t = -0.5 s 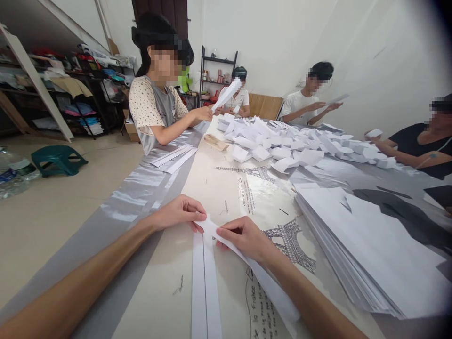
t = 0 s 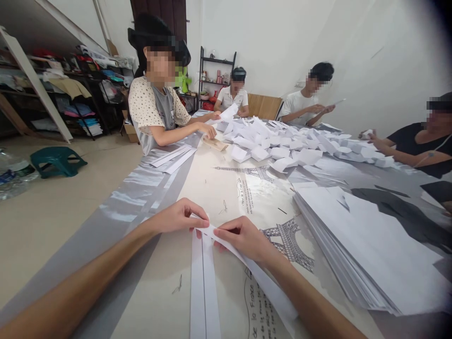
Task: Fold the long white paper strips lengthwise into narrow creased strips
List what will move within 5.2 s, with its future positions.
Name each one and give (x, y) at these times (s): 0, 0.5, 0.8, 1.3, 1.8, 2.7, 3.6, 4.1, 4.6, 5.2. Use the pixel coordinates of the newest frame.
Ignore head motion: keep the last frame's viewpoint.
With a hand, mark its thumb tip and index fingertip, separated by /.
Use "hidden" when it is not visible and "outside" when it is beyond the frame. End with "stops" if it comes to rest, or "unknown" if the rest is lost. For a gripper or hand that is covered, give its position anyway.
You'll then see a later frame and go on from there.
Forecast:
folded white paper strip: (246, 258) (243, 259) (242, 254) (244, 255) (240, 254) (239, 259) (232, 262) (230, 261) (228, 257) (231, 260)
folded white paper strip: (204, 279) (204, 279) (204, 279) (204, 279) (204, 279) (204, 275) (189, 271) stops
left hand: (210, 223)/(209, 230) (205, 228)/(204, 235) (205, 219)/(205, 220) (209, 226)/(218, 218) (210, 226)/(219, 219) (209, 226)/(214, 221) (216, 226)/(215, 215) (216, 226)/(214, 205) (218, 231)/(213, 206) (228, 236)/(214, 205)
right hand: (216, 230)/(221, 253) (217, 235)/(218, 253) (221, 233)/(217, 242) (223, 232)/(214, 225) (231, 245)/(217, 228) (229, 245)/(215, 239) (232, 252)/(216, 242) (230, 254)/(213, 239) (233, 256)/(220, 242) (261, 293)/(241, 281)

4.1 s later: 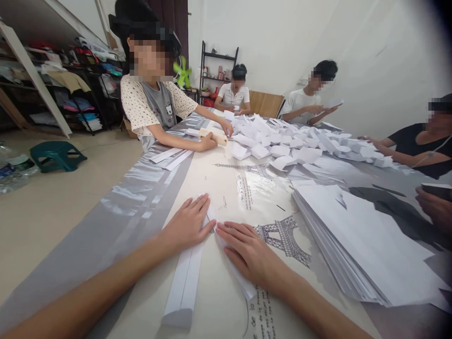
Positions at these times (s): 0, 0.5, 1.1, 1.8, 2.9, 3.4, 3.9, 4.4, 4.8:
folded white paper strip: (188, 262) (188, 260) (187, 261) (187, 261) (185, 254) (179, 251) (175, 250) (174, 250) (176, 247)
left hand: (215, 221)/(214, 201) (218, 226)/(213, 202) (227, 231)/(214, 201) (225, 229)/(214, 201) (212, 209)/(209, 194) (207, 205)/(204, 190) (208, 208)/(211, 202) (207, 207)/(211, 199) (208, 202)/(209, 194)
right hand: (229, 248)/(213, 233) (232, 250)/(219, 236) (258, 285)/(240, 274) (236, 254)/(226, 248) (222, 232)/(230, 248) (218, 234)/(209, 224) (219, 233)/(209, 224) (219, 229)/(217, 221) (224, 229)/(228, 230)

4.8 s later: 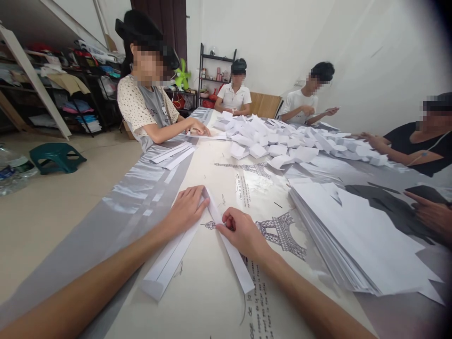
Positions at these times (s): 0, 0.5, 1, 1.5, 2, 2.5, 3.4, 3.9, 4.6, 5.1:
folded white paper strip: (228, 241) (241, 216) (223, 216) (230, 217) (222, 226) (221, 228) (220, 224) (220, 226) (220, 220) (219, 220)
folded white paper strip: (177, 243) (177, 241) (175, 248) (182, 244) (200, 220) stops
left hand: (206, 199)/(208, 192) (205, 192)/(208, 193) (217, 195)/(210, 203) (205, 216)/(213, 209) (206, 207)/(207, 191) (211, 209)/(212, 196) stops
right hand: (222, 225)/(227, 226) (238, 206)/(240, 214) (229, 218)/(230, 215) (232, 224)/(225, 214) (224, 237)/(219, 230) (218, 258)/(211, 231) (218, 264)/(210, 231) (224, 277)/(220, 271) (222, 252)/(214, 251) (217, 253)/(222, 264)

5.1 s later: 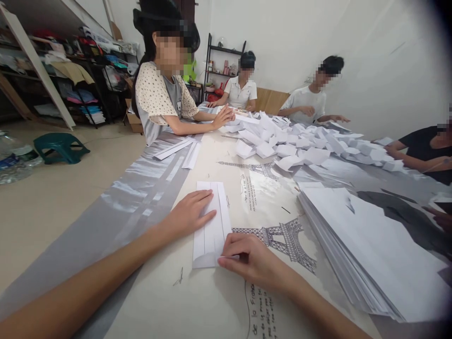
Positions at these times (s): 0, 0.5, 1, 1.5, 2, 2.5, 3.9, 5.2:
folded white paper strip: (223, 224) (223, 223) (223, 223) (224, 223) (224, 225) (224, 226) (223, 225) (243, 207)
right hand: (220, 262)/(226, 274) (222, 259)/(219, 254) (228, 276)/(223, 275) (232, 279)/(219, 268) (230, 285)/(218, 265) (221, 294)/(217, 266) unknown

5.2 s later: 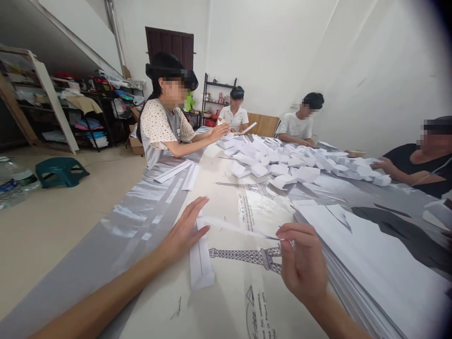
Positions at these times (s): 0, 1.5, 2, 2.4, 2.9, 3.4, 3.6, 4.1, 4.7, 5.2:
folded white paper strip: (239, 229) (168, 186) stops
wide white paper strip: hidden hidden hidden hidden (304, 204) (237, 247) (224, 230) (215, 224) (215, 233) (208, 233)
left hand: (205, 224)/(209, 202) (167, 200)/(165, 199) (164, 200)/(165, 192) (201, 224)/(200, 207) (210, 231)/(211, 206) (232, 247)/(215, 271) (213, 220)/(206, 238) (208, 216)/(204, 229) (209, 217)/(207, 234) (212, 219)/(213, 215)
right hand: (284, 239)/(280, 238) (316, 231)/(319, 237) unknown

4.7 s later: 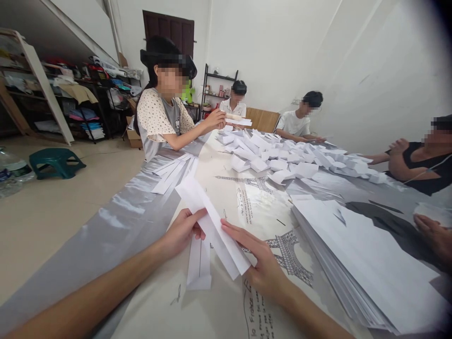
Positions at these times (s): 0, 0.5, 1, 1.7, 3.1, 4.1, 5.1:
wide white paper strip: (214, 224) (207, 225) (209, 227) (211, 230) (216, 242) (213, 232) (214, 230)
left hand: (209, 209)/(206, 225) (211, 211)/(212, 208) (217, 219)/(212, 228) (211, 209)/(216, 214) (190, 200)/(192, 201) (212, 210)/(216, 214) (189, 192)/(187, 204)
right hand: (237, 254)/(224, 227) (235, 270)/(215, 239) (227, 242)/(223, 248) (227, 243)/(232, 255) (226, 258)/(231, 259) (224, 246)/(225, 253) (236, 242)/(234, 252)

